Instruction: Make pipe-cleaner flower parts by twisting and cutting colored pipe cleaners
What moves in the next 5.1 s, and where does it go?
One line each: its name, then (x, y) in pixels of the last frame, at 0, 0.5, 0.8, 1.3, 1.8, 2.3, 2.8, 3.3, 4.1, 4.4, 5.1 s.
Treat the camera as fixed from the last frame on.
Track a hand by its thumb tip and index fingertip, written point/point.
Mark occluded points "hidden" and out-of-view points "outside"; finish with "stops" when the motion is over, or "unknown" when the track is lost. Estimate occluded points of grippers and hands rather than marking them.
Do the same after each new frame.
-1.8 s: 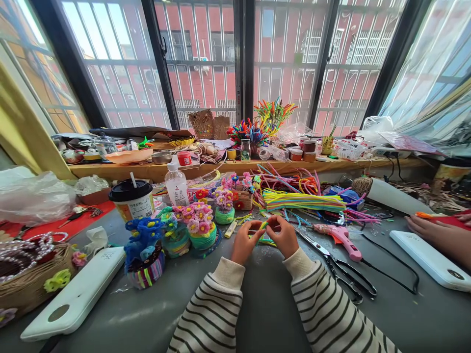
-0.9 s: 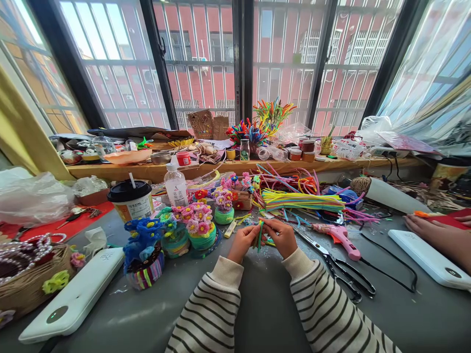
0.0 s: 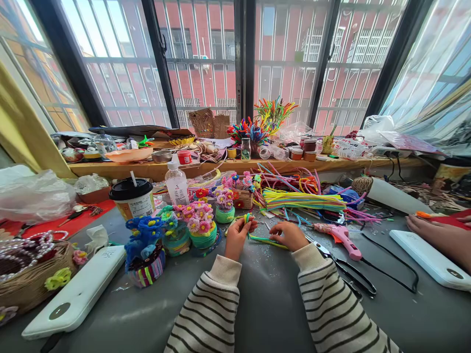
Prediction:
bundle of folded green and yellow pipe cleaners: (248, 220) (239, 225) (241, 223) (240, 222) (255, 224) (258, 227) (255, 226) (252, 224) (247, 222) stops
yellow pipe cleaner: (271, 243) (277, 239) (269, 226) (277, 242) (286, 236) (286, 236) (277, 221) (277, 218) (267, 214) (266, 214) (276, 217)
teal pipe cleaner: (263, 240) (270, 232) (267, 229) (277, 231) (278, 242) (280, 245) (276, 237) (271, 232) stops
left hand: (253, 222)/(253, 219) (239, 215)/(245, 218) (243, 217)/(245, 217) (233, 215)/(242, 212) (264, 233)/(262, 220) (267, 237)/(267, 226) (266, 235)/(263, 224) (265, 234)/(259, 223) (260, 229)/(253, 219) (260, 228)/(252, 219) (262, 231)/(254, 220)
right hand: (271, 237)/(270, 235) (275, 230)/(273, 228) (273, 237)/(275, 234) (276, 237)/(279, 242) (276, 231)/(277, 238) (277, 231)/(276, 235) (266, 235)/(266, 233) (271, 223)/(271, 225) (280, 215)/(275, 222) (269, 228)/(272, 234) (278, 216)/(276, 220)

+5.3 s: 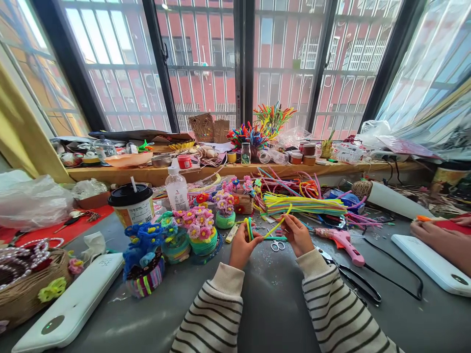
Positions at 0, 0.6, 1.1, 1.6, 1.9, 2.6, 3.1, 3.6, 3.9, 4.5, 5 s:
bundle of folded green and yellow pipe cleaners: (249, 228) (242, 225) (241, 225) (236, 225) (239, 226) (242, 226) (262, 234) (261, 234) (261, 235) (266, 235) (268, 232)
yellow pipe cleaner: (280, 223) (258, 227) (256, 229) (258, 231) (258, 231) (261, 231) hidden hidden hidden hidden hidden
left hand: (263, 237)/(255, 226) (256, 231)/(247, 220) (255, 230)/(247, 220) (251, 227)/(242, 221) (252, 229)/(245, 223) (254, 229)/(248, 223) (267, 239)/(270, 238) (267, 240)/(271, 238) (269, 241)/(272, 246) (271, 245)/(276, 251) (269, 241)/(271, 254)
right hand: (285, 217)/(281, 217) (269, 234)/(266, 235) (268, 234)/(264, 238) (263, 244)/(259, 229) (265, 238)/(261, 230) (273, 228)/(268, 227) (269, 233)/(265, 228) (267, 234)/(261, 230) (266, 236)/(259, 229) (271, 231)/(265, 229) (275, 227)/(270, 223)

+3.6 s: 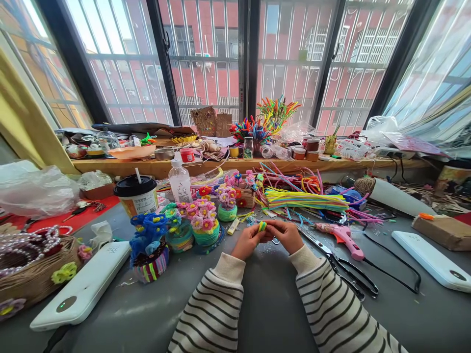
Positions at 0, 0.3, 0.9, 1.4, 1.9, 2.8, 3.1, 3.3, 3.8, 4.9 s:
bundle of folded green and yellow pipe cleaners: (262, 227) (262, 228) (267, 227) (269, 225) (271, 224) (271, 227) (267, 235) (265, 237) (255, 224) (247, 220)
teal pipe cleaner: hidden hidden hidden hidden hidden hidden hidden hidden (267, 231) (271, 212)
left hand: (268, 232)/(272, 230) (270, 233)/(273, 238) (272, 237)/(276, 243) (270, 233)/(271, 246) (272, 232)/(269, 248) (265, 230)/(268, 225) (267, 233)/(270, 230) (269, 234)/(272, 232) (258, 223)/(259, 222) (249, 219)/(250, 217)
right hand: (268, 227)/(262, 223) (267, 229)/(260, 222) (273, 224)/(266, 222) (276, 220)/(271, 217) (278, 218)/(275, 214) (280, 218)/(274, 216) (271, 225)/(264, 223) (269, 226)/(263, 224) (273, 229)/(271, 228) (276, 218)/(270, 222)

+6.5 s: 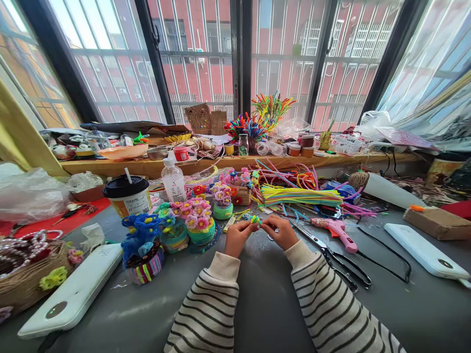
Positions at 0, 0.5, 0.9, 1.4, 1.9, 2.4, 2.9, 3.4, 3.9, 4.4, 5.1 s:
bundle of folded green and yellow pipe cleaners: (255, 222) (255, 224) (258, 226) (256, 230) (255, 237) (255, 232) (255, 227) (256, 228) (253, 225) (248, 221) (257, 230)
teal pipe cleaner: (260, 224) (259, 223) (259, 222) (256, 219) (250, 222) (250, 222) (251, 220) (251, 219) (250, 218) (248, 217) (260, 230)
left hand: (257, 225)/(259, 224) (258, 226)/(260, 229) (261, 228)/(262, 237) (260, 226)/(264, 233) (260, 223)/(265, 237) (260, 223)/(261, 238) (260, 225)/(261, 236) (258, 223)/(258, 234) (258, 223)/(259, 233) (253, 220)/(254, 231) (255, 226)/(256, 229)
right hand: (262, 226)/(261, 229) (263, 227)/(259, 212) (263, 228)/(256, 215) (265, 224)/(258, 218) (262, 228)/(254, 224) (261, 227)/(254, 222) (261, 227)/(255, 221) (261, 227)/(256, 221) (260, 227)/(254, 219) (259, 228)/(260, 230) (259, 234)/(251, 223)

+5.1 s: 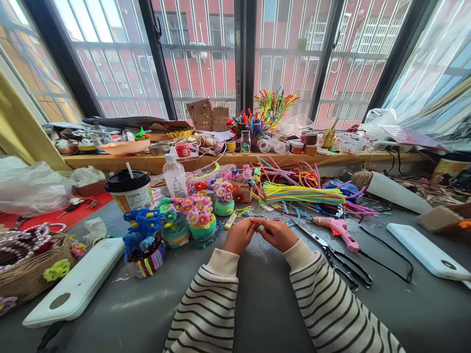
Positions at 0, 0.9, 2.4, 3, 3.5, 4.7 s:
bundle of folded green and yellow pipe cleaners: (258, 227) (256, 222) (257, 219) (259, 226) (259, 228) (250, 221)
left hand: (256, 223)/(257, 226) (255, 222)/(256, 225) (254, 220)/(255, 221) (259, 226)/(261, 231) (260, 227)/(258, 228) (249, 216)/(252, 217)
right hand: (260, 231)/(252, 220) (261, 225)/(258, 224) (263, 220)/(260, 226) (268, 223)/(264, 232) (266, 227)/(264, 236) (263, 222)/(260, 219)

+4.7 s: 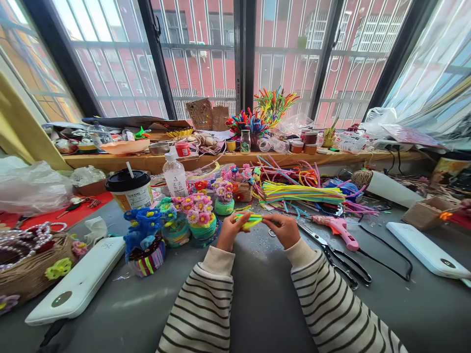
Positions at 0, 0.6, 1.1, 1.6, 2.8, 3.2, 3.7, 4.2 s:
bundle of folded green and yellow pipe cleaners: (249, 221) (245, 218) (240, 219) (248, 217) (236, 217) (248, 215) (245, 216) (241, 217)
teal pipe cleaner: (263, 220) (257, 230) (253, 226) (262, 232) hidden (261, 227) hidden hidden
left hand: (249, 215)/(251, 216) (256, 219)/(253, 225) (250, 215)/(247, 221) (258, 227)/(256, 231) (249, 217)/(244, 221) (259, 225)/(257, 230) (258, 223)/(253, 232) (255, 219)/(251, 225)
right hand: (262, 221)/(259, 219) (257, 232)/(258, 236) (253, 227)/(251, 228) (261, 236)/(259, 243) (252, 225)/(252, 229) (261, 229)/(260, 237) (258, 230)/(257, 236) (256, 227)/(254, 231)

